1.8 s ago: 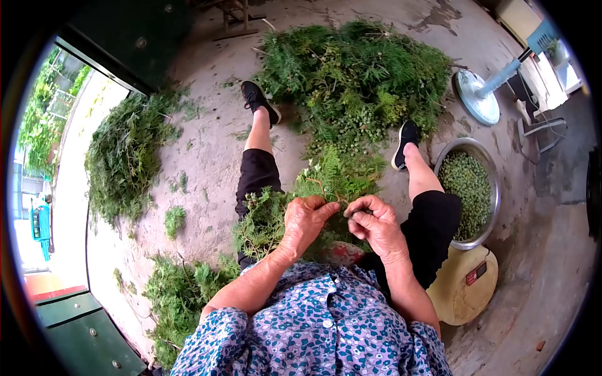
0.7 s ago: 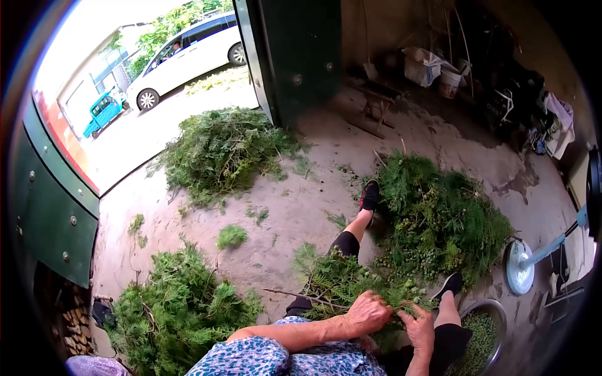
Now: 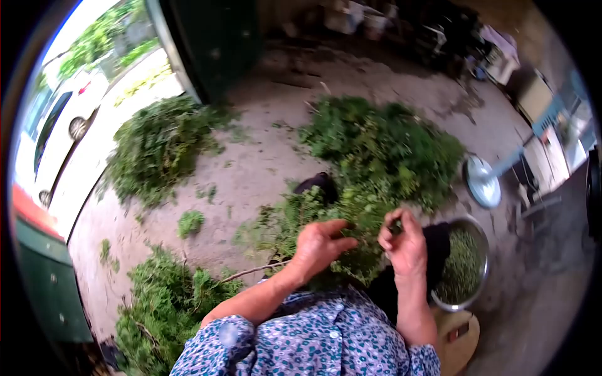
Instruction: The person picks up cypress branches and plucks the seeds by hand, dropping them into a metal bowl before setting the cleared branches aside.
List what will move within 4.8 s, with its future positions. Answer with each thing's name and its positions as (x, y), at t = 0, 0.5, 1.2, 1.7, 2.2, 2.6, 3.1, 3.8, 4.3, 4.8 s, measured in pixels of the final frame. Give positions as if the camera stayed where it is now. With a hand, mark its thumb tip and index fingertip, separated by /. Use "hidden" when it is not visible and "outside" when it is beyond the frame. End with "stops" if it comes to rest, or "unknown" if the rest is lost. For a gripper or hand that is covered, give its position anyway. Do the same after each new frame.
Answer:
cypress branch with green seeds: (306, 230) (335, 230) (347, 222) (348, 219) (351, 220) (354, 220) (382, 232) (383, 232) (358, 223) (356, 223)
handful of green cypress seeds: (396, 227) (414, 241) (402, 237) (406, 234) (409, 230) (438, 244) (463, 255) hidden hidden hidden
left hand: (350, 241)/(348, 229) (371, 237)/(373, 237) (388, 228)/(389, 227) (392, 229)/(391, 230) (393, 232)/(390, 235) (393, 231)/(394, 230) (399, 233)/(393, 240) (402, 232)/(401, 237) (399, 237)/(399, 234) (396, 238)/(395, 234)
right hand: (410, 213)/(399, 216) (420, 229)/(417, 229) (406, 229)/(402, 230) (399, 228)/(397, 228) (403, 230)/(402, 222) (401, 228)/(397, 230) (472, 250)/(467, 249) (489, 265)/(486, 265) (411, 231)/(416, 219) (405, 231)/(410, 225)

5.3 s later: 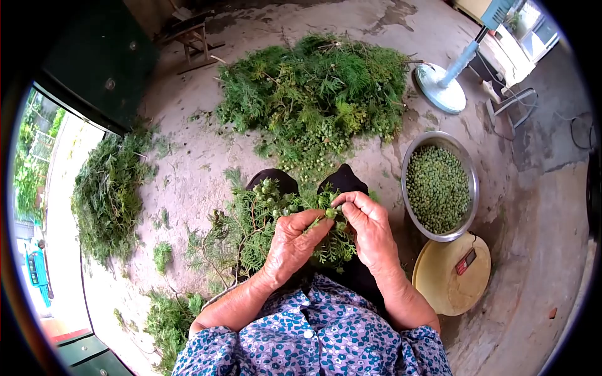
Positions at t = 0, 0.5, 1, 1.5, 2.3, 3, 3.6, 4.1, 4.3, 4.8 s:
cypress branch with green seeds: (265, 228) (266, 229) (265, 230) (281, 230) stops
handful of green cypress seeds: hidden (359, 202) (364, 191) (395, 226) hidden hidden (399, 213) (396, 212) stops
left hand: (329, 225)/(330, 218) (329, 225)/(329, 221) (321, 214)/(327, 216) (315, 210)/(315, 207) (348, 232)/(361, 217) (360, 230)/(364, 222) (350, 220)/(349, 215) (353, 218)/(352, 212) (356, 218)/(354, 212) (351, 213)/(349, 211)
right hand: (339, 213)/(337, 208) (346, 207)/(342, 195) (367, 190)/(361, 181) (376, 231)/(377, 225) (374, 239)/(377, 226) (374, 230)/(376, 223) (399, 217)/(401, 204) (371, 206)/(370, 208) (378, 203)/(375, 208) (392, 202)/(390, 199)

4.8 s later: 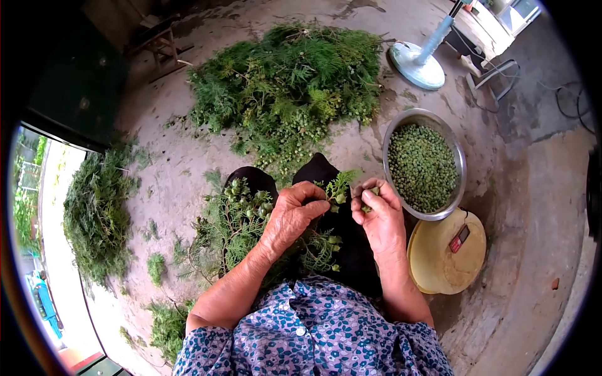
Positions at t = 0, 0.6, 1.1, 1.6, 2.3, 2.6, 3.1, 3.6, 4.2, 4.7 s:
cypress branch with green seeds: (256, 228) (255, 228) (258, 229) (263, 225) (260, 227) (258, 227) (254, 228) (259, 231) (267, 236) (271, 234)
handful of green cypress seeds: (370, 199) (360, 202) (352, 205) (371, 213) hidden hidden hidden hidden hidden hidden
handful of green cypress seeds: hidden hidden hidden hidden hidden hidden hidden (354, 200) (359, 211) hidden
left hand: (326, 205)/(324, 203) (332, 207)/(329, 201) (324, 203)/(323, 200) (325, 201)/(324, 198) (300, 219)/(300, 200) (307, 226)/(307, 210) (310, 231)/(306, 224) (347, 219)/(343, 208) (356, 226)/(354, 221) (349, 230)/(349, 225)
right hand: (369, 189)/(366, 185) (354, 192)/(352, 195) (337, 207)/(338, 199) (351, 209)/(358, 209) (461, 165)/(461, 160) (446, 159)/(444, 157) (339, 204)/(340, 194) (361, 207)/(362, 198) (366, 212)/(363, 209) (382, 196)/(375, 189)

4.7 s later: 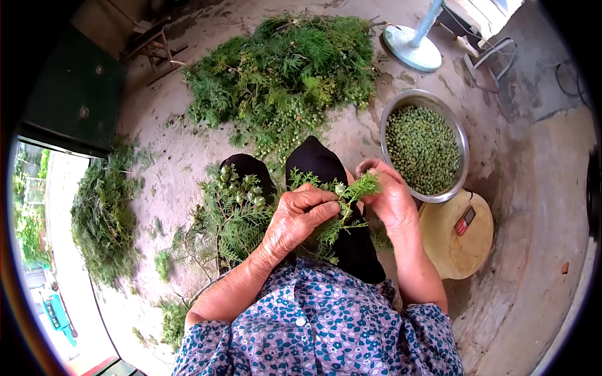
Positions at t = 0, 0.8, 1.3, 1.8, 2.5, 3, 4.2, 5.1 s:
cypress branch with green seeds: (258, 216) (257, 216) (259, 214) (265, 217) (255, 217) (244, 217) stops
handful of green cypress seeds: hidden hidden (360, 191) (416, 168) hidden hidden hidden hidden
left hand: (337, 209)/(338, 204) (331, 195)/(334, 190) (330, 187)/(332, 187) (336, 210)/(343, 183) (294, 209)/(292, 200) (313, 213)/(303, 207) (314, 200)/(309, 194) (304, 196)/(304, 191)
right hand: (373, 173)/(365, 166) (370, 167)/(367, 163) (342, 190)/(339, 184) (421, 157)/(418, 157) (379, 153)/(376, 146) (323, 191)/(326, 182) (324, 174)/(327, 163) (357, 164)/(354, 157)

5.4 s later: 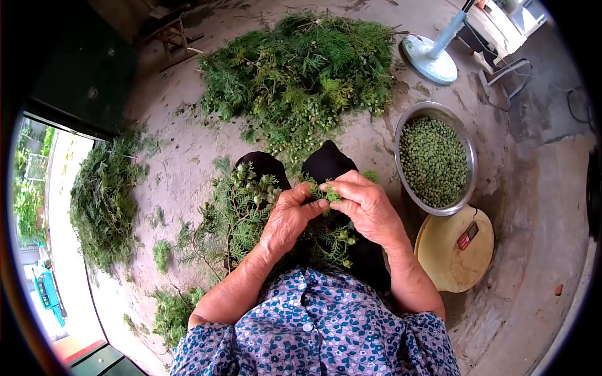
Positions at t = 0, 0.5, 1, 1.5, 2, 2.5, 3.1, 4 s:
cypress branch with green seeds: (263, 216) (265, 216) (261, 216) (263, 216) (271, 217) (278, 219) (277, 218) (265, 214)
handful of green cypress seeds: (385, 173) (378, 171) (375, 177) (373, 183) (371, 190) hidden hidden hidden
left hand: (327, 202)/(320, 206) (321, 198)/(326, 194) (320, 201)/(322, 189) (330, 206)/(326, 181) (328, 198)/(325, 177) (314, 209)/(323, 196) (325, 237)/(333, 223) (327, 216)/(327, 203)
right hand: (331, 203)/(328, 186) (384, 164)/(380, 161) (332, 205)/(337, 187) (341, 198)/(340, 200) (362, 192)/(367, 179) (483, 161)/(476, 154) (492, 169)/(490, 169) (355, 215)/(351, 193)

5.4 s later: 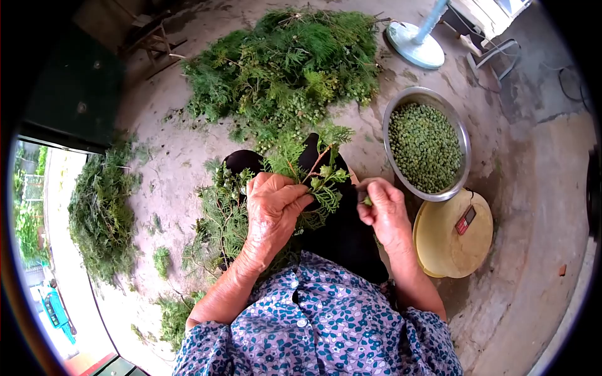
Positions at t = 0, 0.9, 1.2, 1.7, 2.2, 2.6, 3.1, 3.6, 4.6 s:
cypress branch with green seeds: (256, 209) (259, 200) (262, 197) (251, 204) (248, 207) (248, 207) (248, 209) (248, 207) (219, 176)
handful of green cypress seeds: (368, 201) (375, 178) (360, 188) (368, 183) (376, 177) (383, 173) (360, 182) (334, 193) hidden
left hand: (309, 202)/(305, 191) (283, 187)/(277, 179) (282, 188)/(278, 181) (296, 208)/(297, 198) (304, 212)/(305, 200) (302, 210)/(302, 200) (301, 211)/(304, 200) (304, 209)/(305, 198) (179, 121)/(178, 125)
right hand: (374, 181)/(361, 188) (382, 167)/(379, 169) (361, 166)/(353, 170) (330, 168)/(333, 164) (329, 180)/(332, 180) (391, 154)/(380, 159) (315, 198)/(318, 178) (321, 194)/(319, 189) (479, 141)/(471, 140)

